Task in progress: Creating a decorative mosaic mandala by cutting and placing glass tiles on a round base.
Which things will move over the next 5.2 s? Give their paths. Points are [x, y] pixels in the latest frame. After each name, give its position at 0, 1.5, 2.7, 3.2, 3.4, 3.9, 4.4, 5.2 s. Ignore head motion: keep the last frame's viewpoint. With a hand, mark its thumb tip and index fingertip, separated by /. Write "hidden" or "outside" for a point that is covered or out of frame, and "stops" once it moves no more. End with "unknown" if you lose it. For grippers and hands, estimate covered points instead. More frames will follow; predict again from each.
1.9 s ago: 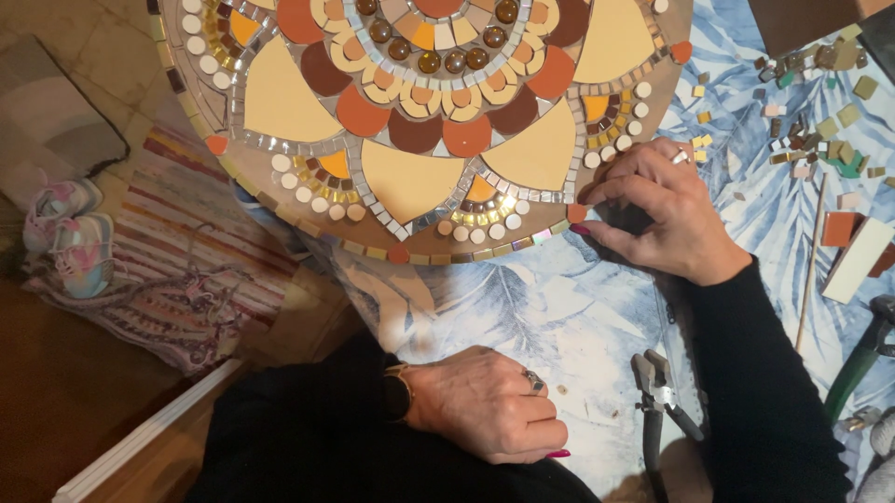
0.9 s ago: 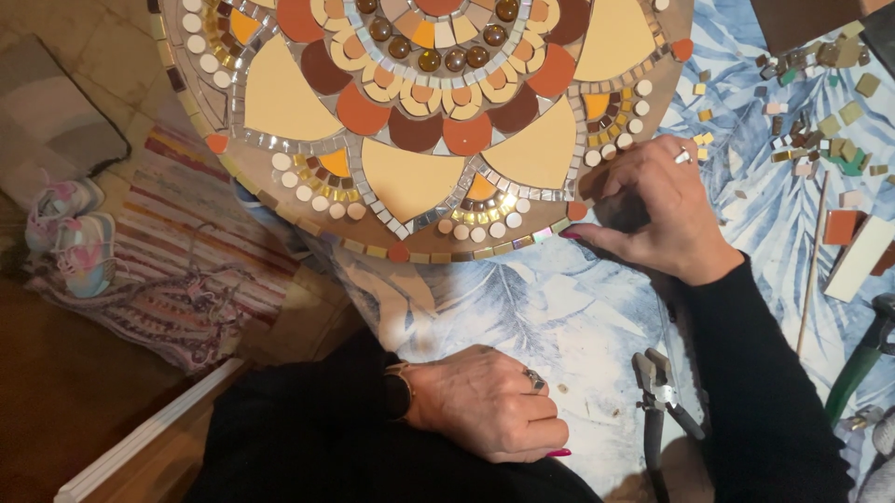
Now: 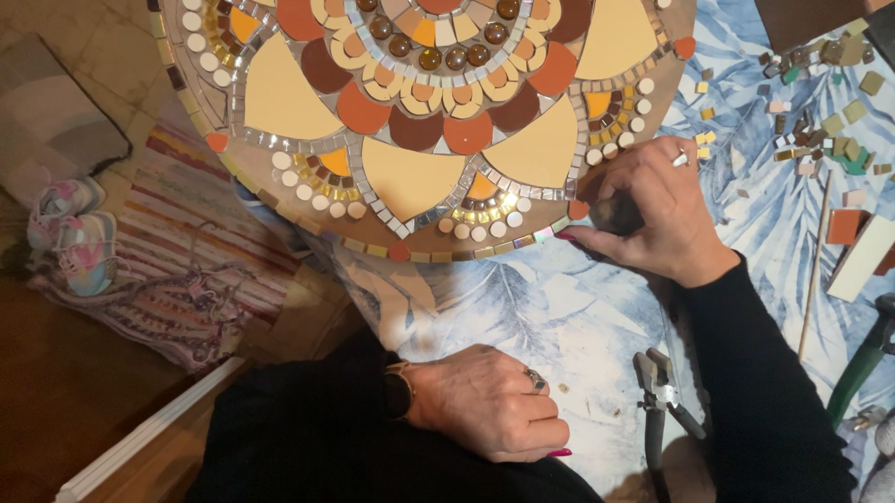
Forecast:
left hand: [557, 437]/[533, 427] [553, 438]/[531, 428] [553, 436]/[531, 429] [554, 437]/[532, 431] [553, 437]/[532, 430] [556, 441]/[533, 431] [551, 478]/[532, 463] outside/[543, 484]
right hand: [567, 234]/[606, 198] [540, 248]/[589, 215] [524, 265]/[568, 216] [520, 258]/[563, 218] [520, 259]/[565, 218] [527, 277]/[561, 217] [600, 439]/[623, 432] outside

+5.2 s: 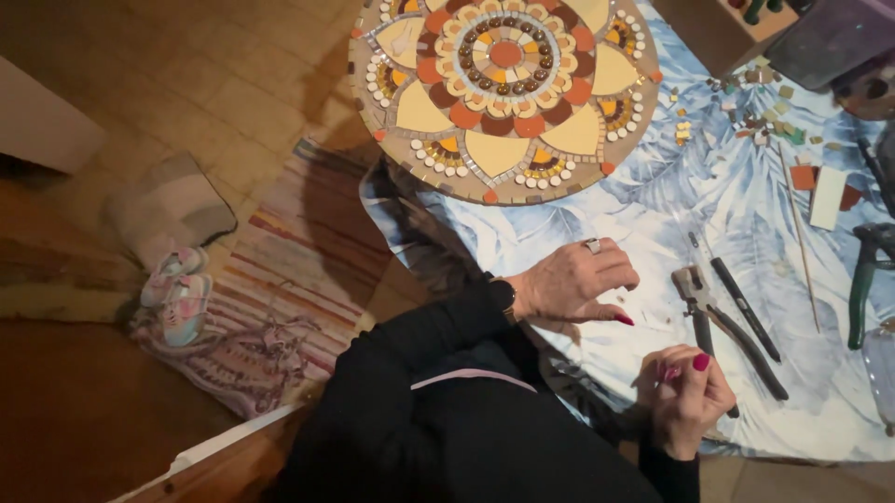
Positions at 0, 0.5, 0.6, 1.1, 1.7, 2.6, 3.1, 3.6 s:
round mosaic mandala board: [505, 56] [505, 56] [505, 56] [505, 56] [505, 56] [480, 2] [485, 6] [490, 7]
left hand: [631, 316]/[626, 285] [620, 330]/[618, 288] [609, 339]/[619, 288] [357, 151]/[375, 129] [330, 130]/[327, 98] [323, 104]/[297, 79] [312, 50]/[330, 32] outside
right hand: [694, 356]/[669, 377] [674, 348]/[649, 370] [678, 343]/[655, 360] [803, 129]/[765, 128] outside/[653, 2] outside/[669, 5] [683, 13]/[656, 44] [667, 52]/[638, 76]

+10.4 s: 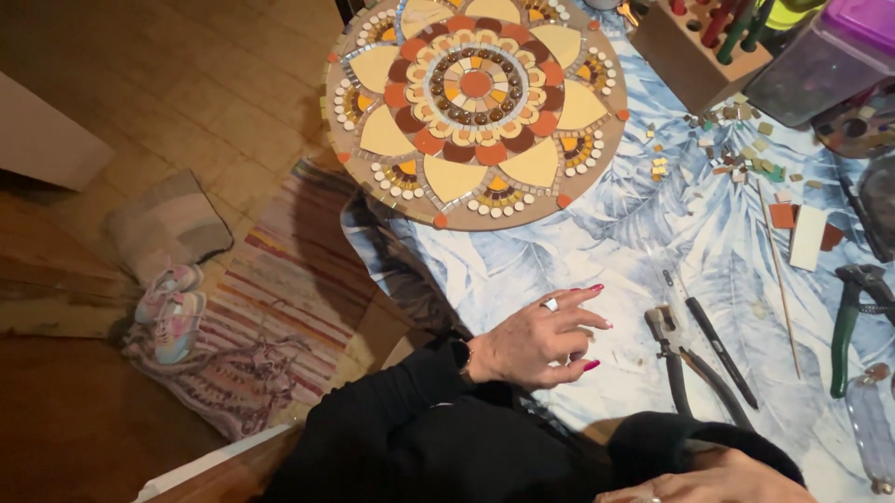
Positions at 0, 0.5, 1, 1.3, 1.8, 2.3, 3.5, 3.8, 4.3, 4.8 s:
black pen: [720, 351] [720, 351] [720, 351] [720, 351] [720, 351] [729, 338] [833, 267] [825, 210] [815, 133] [791, 167]
black-handled glass pliers: [680, 361] [680, 361] [680, 361] [680, 361] [691, 352] [777, 355] stops
left hand: [596, 360]/[569, 354] [596, 359]/[570, 355] [601, 356]/[578, 350] [599, 350]/[587, 347] [616, 352]/[591, 346] [617, 345]/[595, 342] [609, 353]/[597, 349] stops

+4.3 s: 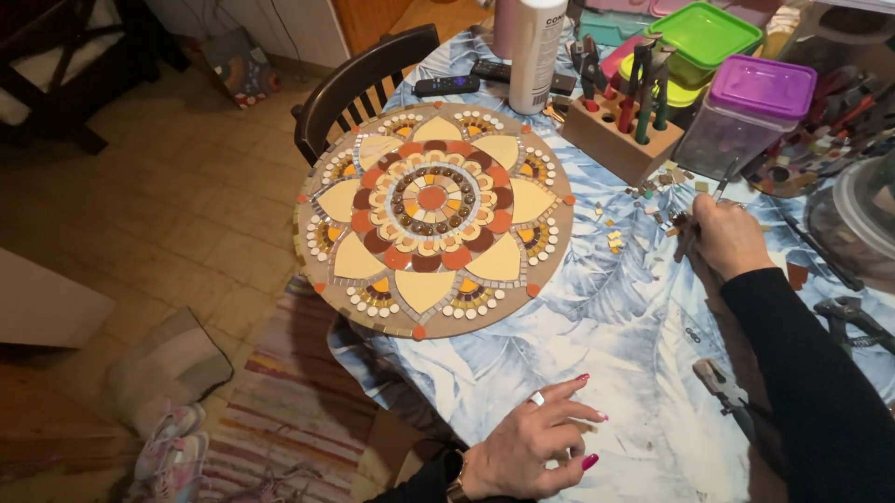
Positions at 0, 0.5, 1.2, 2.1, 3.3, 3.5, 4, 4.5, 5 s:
black pen: [713, 203] [704, 234] [658, 413] [650, 476] [640, 430] [641, 423] [802, 452] [797, 452] [802, 459]
black-handled glass pliers: [737, 407] [737, 407] [737, 407] [737, 407] [737, 407] [737, 407] [756, 431] stops
clear plastic ruler: [715, 367] [715, 367] [715, 367] [715, 367] [715, 367] [715, 367] [715, 367] [715, 367] [766, 384]
small iridescent square glass tile: hidden hidden hidden [585, 402] hidden hidden hidden [554, 376] [554, 376]
left hand: [583, 456]/[565, 463] [580, 461]/[564, 463] [578, 416]/[607, 384] [573, 409]/[590, 401] [559, 418]/[560, 411] [556, 414]/[568, 403] [576, 436]/[587, 402] [694, 335]/[711, 332] [706, 339]/[719, 329]
right hand: [698, 226]/[705, 219] [709, 228]/[718, 221] [610, 430]/[639, 427] [593, 460]/[614, 481] [594, 433]/[618, 441] [598, 430]/[617, 434] [743, 453]/[782, 427] [752, 440]/[787, 450] [752, 447]/[789, 456]

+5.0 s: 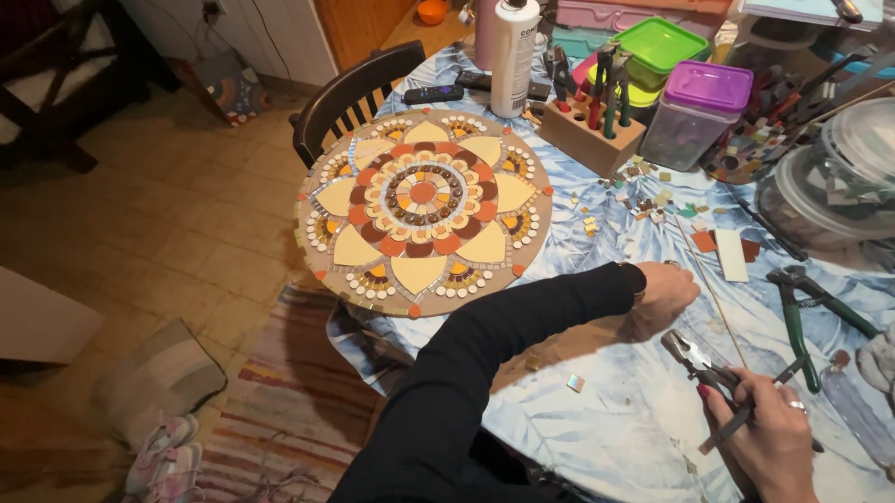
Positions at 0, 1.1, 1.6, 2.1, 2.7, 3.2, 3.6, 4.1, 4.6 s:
black pen: [752, 405] [761, 410] [763, 407] [762, 410] [800, 434] [721, 402] [707, 362] [716, 395] [803, 472]
black-handled glass pliers: [710, 376] [715, 377] [716, 377] [713, 380] [737, 397] [752, 487] stops
clear plastic ruler: [715, 341] [720, 337] [720, 336] [733, 334] [647, 338] [621, 436] [590, 415] [607, 434] [705, 420]
left hand: [665, 313]/[675, 303] [649, 314]/[662, 297] [646, 310]/[666, 291] [672, 285]/[670, 286] [563, 295]/[558, 295] [557, 339]/[559, 339] [489, 282]/[511, 273] [521, 325]/[524, 319] [540, 397]/[554, 371]
right hand: [710, 400]/[741, 403] [714, 401]/[747, 415] [715, 398]/[750, 411] [714, 400]/[748, 408] [739, 380]/[797, 405] [653, 393]/[689, 404] [642, 357]/[676, 365] [647, 386]/[677, 391] [736, 450]/[784, 443]

